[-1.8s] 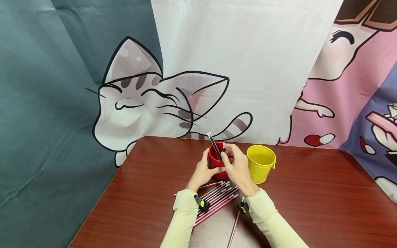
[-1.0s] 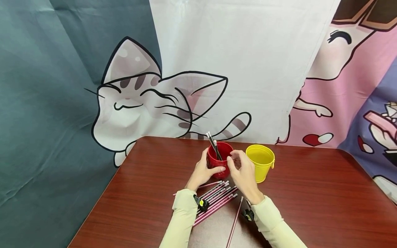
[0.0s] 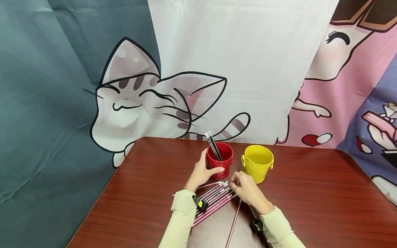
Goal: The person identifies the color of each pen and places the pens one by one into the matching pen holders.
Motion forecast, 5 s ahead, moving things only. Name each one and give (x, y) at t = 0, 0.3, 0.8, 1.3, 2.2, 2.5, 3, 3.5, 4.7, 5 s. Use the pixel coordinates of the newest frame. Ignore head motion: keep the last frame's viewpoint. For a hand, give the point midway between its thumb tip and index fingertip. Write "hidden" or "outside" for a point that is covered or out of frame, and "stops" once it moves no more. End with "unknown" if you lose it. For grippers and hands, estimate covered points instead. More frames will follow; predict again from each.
black pencil with white eraser: (216, 202) (216, 202) (215, 202) (214, 203) (214, 202) (214, 202) (214, 202) (214, 202) (214, 198) (217, 193)
right hand: (231, 186) (231, 188) (232, 193) (233, 194) (233, 181) (233, 180) (233, 181) (234, 176) (229, 172) (228, 171)

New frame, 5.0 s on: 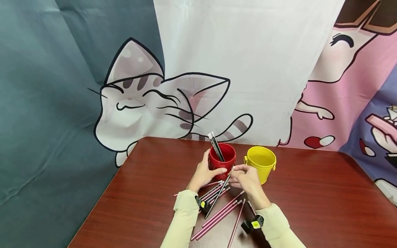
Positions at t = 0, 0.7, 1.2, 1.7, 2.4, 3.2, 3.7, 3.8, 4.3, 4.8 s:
black pencil with white eraser: (219, 194) (228, 181) (233, 175) (230, 163) (227, 149) (224, 139) (222, 141) (222, 143) (220, 148) (220, 152)
right hand: (231, 172) (232, 164) (233, 158) (231, 145) (227, 129) (225, 119) (221, 124) (221, 126) (219, 136) (219, 145)

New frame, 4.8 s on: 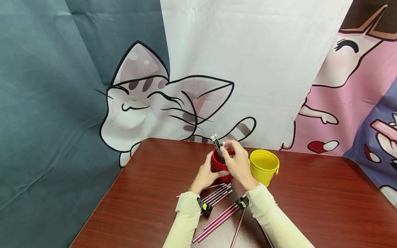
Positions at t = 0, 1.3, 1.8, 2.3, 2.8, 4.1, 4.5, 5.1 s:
black pencil with white eraser: (223, 154) (236, 156) stops
black pencil with white eraser: (217, 199) (217, 199) (217, 199) (217, 199) (214, 201) (214, 202) (208, 213) (208, 215)
right hand: (222, 148) (230, 161) (227, 175) (224, 198) (226, 202) (227, 191) (227, 191) (227, 187)

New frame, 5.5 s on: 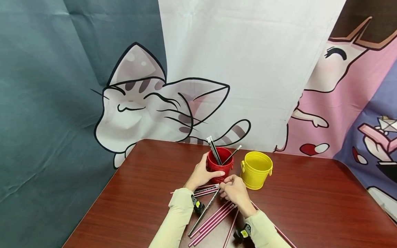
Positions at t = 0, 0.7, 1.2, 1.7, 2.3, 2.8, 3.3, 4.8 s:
black pencil with white eraser: (204, 212) (214, 198) (214, 195) (213, 192) (220, 179) (221, 161) (225, 143) (222, 157)
right hand: (222, 184) (225, 176) (219, 177) (215, 181) (219, 165) (222, 144) (227, 127) (222, 155)

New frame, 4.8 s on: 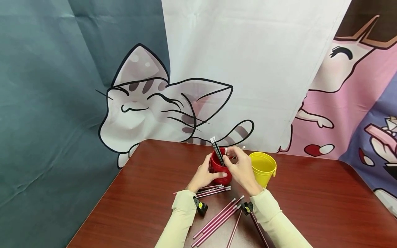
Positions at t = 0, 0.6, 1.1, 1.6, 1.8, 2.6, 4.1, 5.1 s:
black pencil with white eraser: (213, 193) (213, 193) (213, 193) (213, 193) (213, 193) (214, 199) (223, 193) (234, 188)
right hand: (225, 156) (224, 162) (229, 179) (227, 194) (226, 195) (228, 200) (236, 185) (236, 177)

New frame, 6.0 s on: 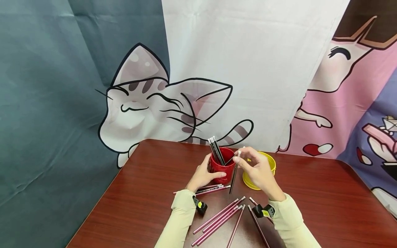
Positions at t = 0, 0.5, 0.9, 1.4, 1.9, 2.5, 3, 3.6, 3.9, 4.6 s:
black pencil with white eraser: (234, 173) (234, 158) (232, 145) (230, 147) (229, 151) (226, 157) (226, 158) (224, 157) (218, 152) (218, 152)
right hand: (236, 159) (234, 142) (233, 130) (231, 134) (229, 141) (224, 153) (224, 156) (224, 166) (223, 179) (221, 193)

